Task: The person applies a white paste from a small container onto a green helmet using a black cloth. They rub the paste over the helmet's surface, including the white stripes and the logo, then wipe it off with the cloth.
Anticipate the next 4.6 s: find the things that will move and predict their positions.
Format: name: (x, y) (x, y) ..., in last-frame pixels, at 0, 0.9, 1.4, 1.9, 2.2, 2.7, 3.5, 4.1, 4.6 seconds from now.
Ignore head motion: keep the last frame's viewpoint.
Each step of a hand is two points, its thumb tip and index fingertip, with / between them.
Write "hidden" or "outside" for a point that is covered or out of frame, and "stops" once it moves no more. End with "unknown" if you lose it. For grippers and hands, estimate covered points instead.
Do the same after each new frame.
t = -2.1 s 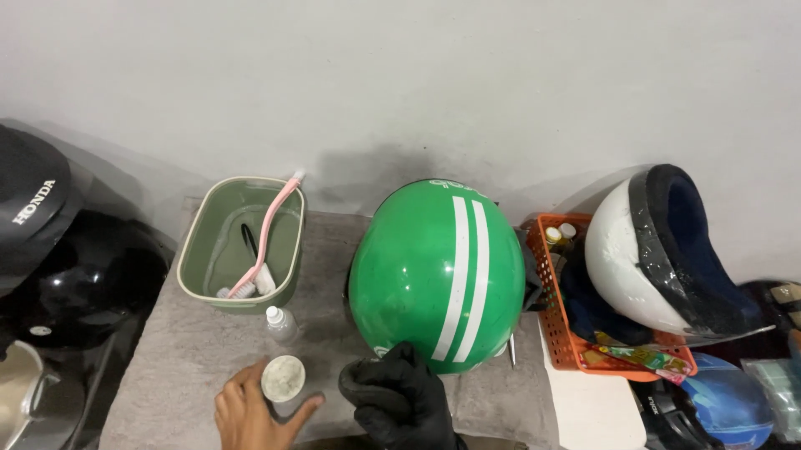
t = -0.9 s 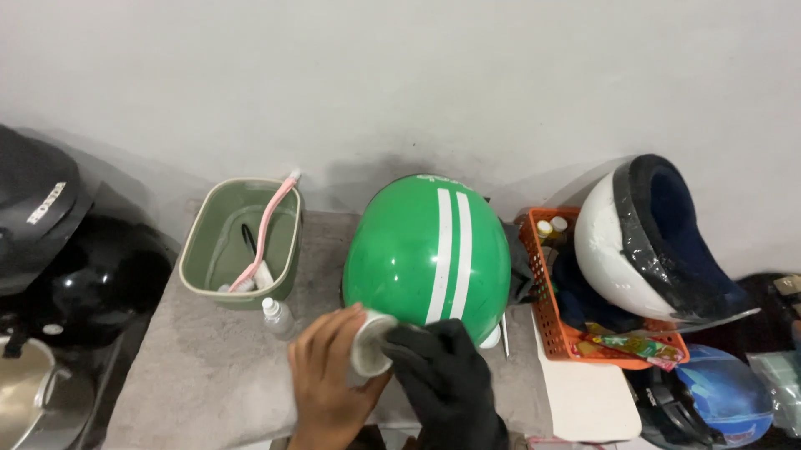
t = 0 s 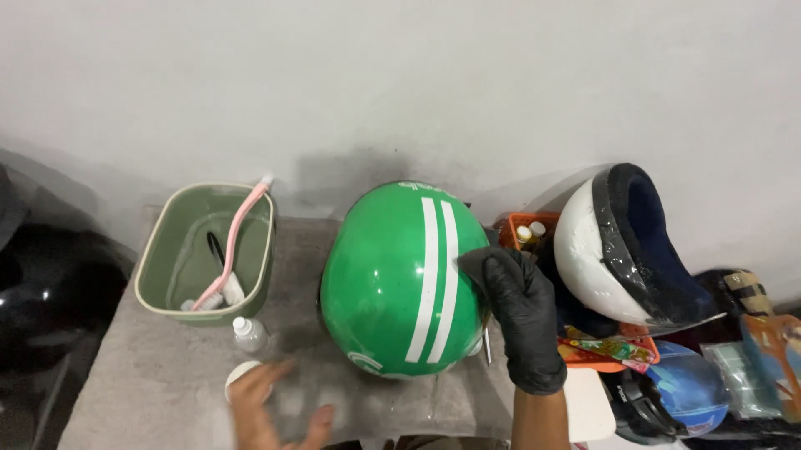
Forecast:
green helmet with white stripes: (405, 279) (409, 265) (407, 270) (414, 269) (412, 272) (411, 269) stops
small black cloth pad: (479, 266) (471, 274) (468, 249) (457, 274) (453, 270) (457, 225) (459, 220) (461, 211) (458, 212)
left hand: (328, 399)/(285, 365) (414, 277)/(414, 243) (412, 277)/(411, 242) (410, 276)/(412, 243) (406, 280)/(414, 245) (406, 276)/(413, 242) (408, 267)/(412, 236) (406, 265)/(410, 234) (407, 261)/(411, 229)
right hand: (487, 264)/(469, 259) (461, 274)/(458, 254) (459, 250)/(453, 235) (439, 281)/(432, 271) (441, 277)/(435, 267) (443, 222)/(438, 222) (442, 217)/(438, 216) stops

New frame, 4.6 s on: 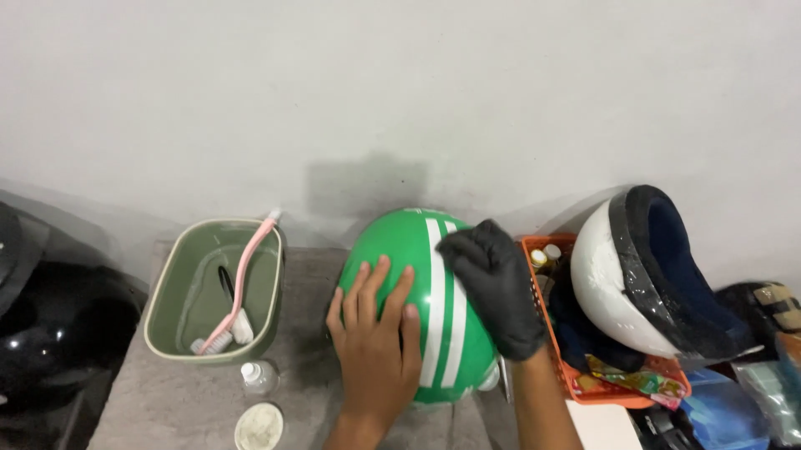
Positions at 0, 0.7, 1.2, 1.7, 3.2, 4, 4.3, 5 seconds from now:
small white paste container: (259, 427) (259, 427) (259, 427) (259, 427) (355, 399) (390, 415) (305, 434) (279, 444)
green helmet with white stripes: (416, 306) (422, 307) (422, 306) (422, 308) (422, 324) stops
small black cloth pad: (462, 250) (474, 310) (468, 293) (456, 308) (449, 408) (460, 408) (527, 378) (523, 356)
left hand: (409, 305)/(413, 270) (407, 310)/(411, 273) (408, 308)/(412, 271) (405, 302)/(409, 268) (385, 399)/(337, 364) (415, 419)/(375, 372) (336, 437)/(291, 402) (368, 439)/(325, 411)
right hand: (441, 251)/(438, 252) (456, 302)/(455, 296) (451, 291)/(446, 274) (437, 309)/(431, 308) (433, 424)/(422, 396) (457, 425)/(443, 404) (535, 383)/(506, 379) (531, 362)/(515, 343)

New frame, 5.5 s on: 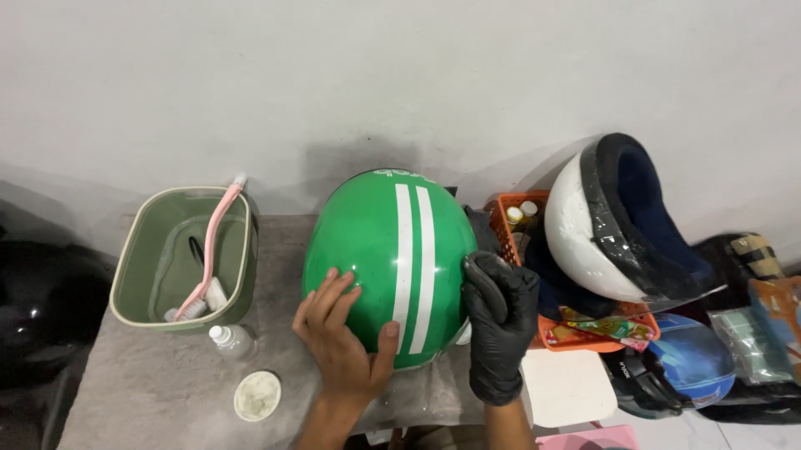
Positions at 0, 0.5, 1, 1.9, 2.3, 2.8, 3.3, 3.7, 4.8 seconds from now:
green helmet with white stripes: (390, 267) (391, 264) (385, 258) (381, 251) (383, 252) (379, 255) (381, 255) (380, 261) (382, 261)
small black cloth pad: (486, 284) (484, 289) (470, 269) (441, 223) (446, 282) (453, 255) (437, 287) (452, 253) (446, 240)
left hand: (389, 323)/(360, 292) (383, 316)/(356, 284) (380, 282)/(352, 251) (359, 258)/(351, 235) (356, 255)/(349, 237) (358, 258)/(349, 239) stops
right hand: (467, 285)/(484, 266) (480, 286)/(489, 267) (465, 282)/(462, 253) (425, 219)/(427, 209) (434, 272)/(434, 256) (443, 250)/(438, 243) (429, 273)/(426, 264) (437, 243)/(443, 245) (431, 232)/(434, 235)

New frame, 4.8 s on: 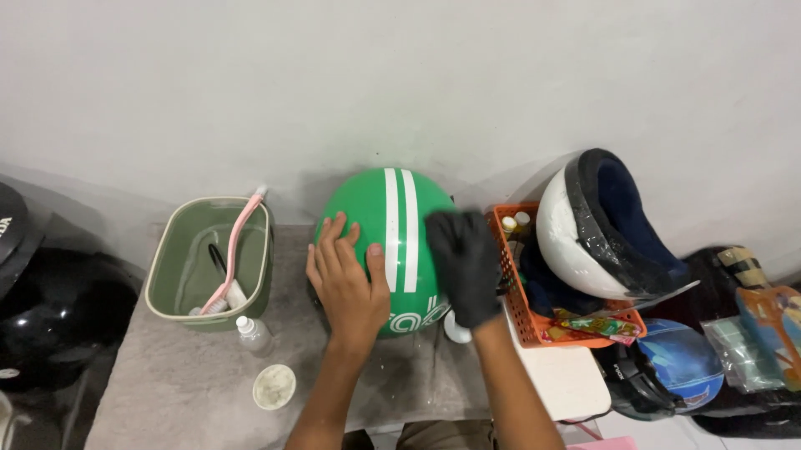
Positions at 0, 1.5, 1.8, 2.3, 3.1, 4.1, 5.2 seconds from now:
small black cloth pad: (443, 233) (445, 225) (444, 209) (437, 257) (438, 231) (440, 226) (406, 236)
right hand: (430, 225)/(432, 228) (435, 219)/(439, 231) (437, 204)/(429, 205) (425, 244)/(425, 249) (427, 223)/(425, 223) (428, 222)/(430, 227) (390, 232)/(401, 227)

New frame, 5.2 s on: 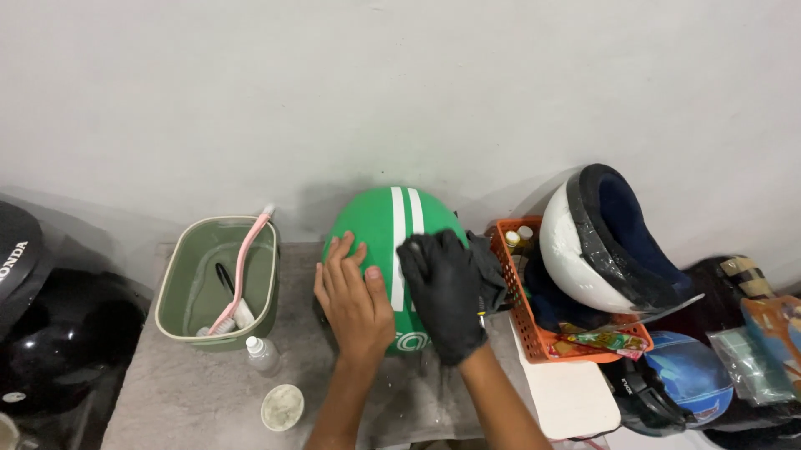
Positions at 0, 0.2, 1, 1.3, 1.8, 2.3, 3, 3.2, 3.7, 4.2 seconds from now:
green helmet with white stripes: (397, 269) (394, 266) (389, 266) (389, 269) (389, 270) (392, 259) (399, 250) (398, 252) (406, 256) (405, 261)
small black cloth pad: (414, 256) (414, 307) (418, 288) (416, 287) (413, 188) (427, 338) (467, 263) (467, 250) (472, 234) (464, 260)
right hand: (399, 253)/(409, 248) (399, 299)/(405, 290) (410, 272)/(415, 284) (411, 276)/(414, 286) (402, 187)/(406, 189) (415, 324)/(417, 321) (458, 253)/(459, 260) (455, 240)/(460, 242) (457, 229)/(460, 232) (452, 248)/(463, 259)

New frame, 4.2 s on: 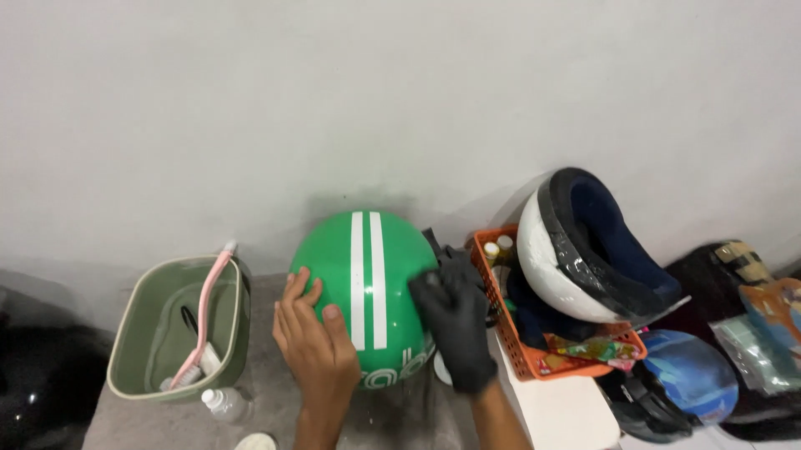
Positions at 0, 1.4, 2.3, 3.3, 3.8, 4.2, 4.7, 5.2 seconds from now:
small black cloth pad: (431, 289) (430, 258) (431, 258) (430, 243) (436, 314) (461, 224) (440, 262) (423, 250)
left hand: (326, 309)/(325, 287) (328, 316)/(325, 292) (329, 313)/(323, 289) (331, 313)/(324, 290) (331, 315)/(322, 287) (331, 314)/(324, 287) (330, 310)/(321, 288) (338, 328)/(327, 300)
right hand: (417, 277)/(429, 288) (416, 249)/(426, 262) (416, 256)/(418, 266) (418, 240)/(422, 244) (420, 305)/(419, 304) (440, 227)/(440, 223) (423, 260)/(429, 266) (409, 254)/(410, 241)

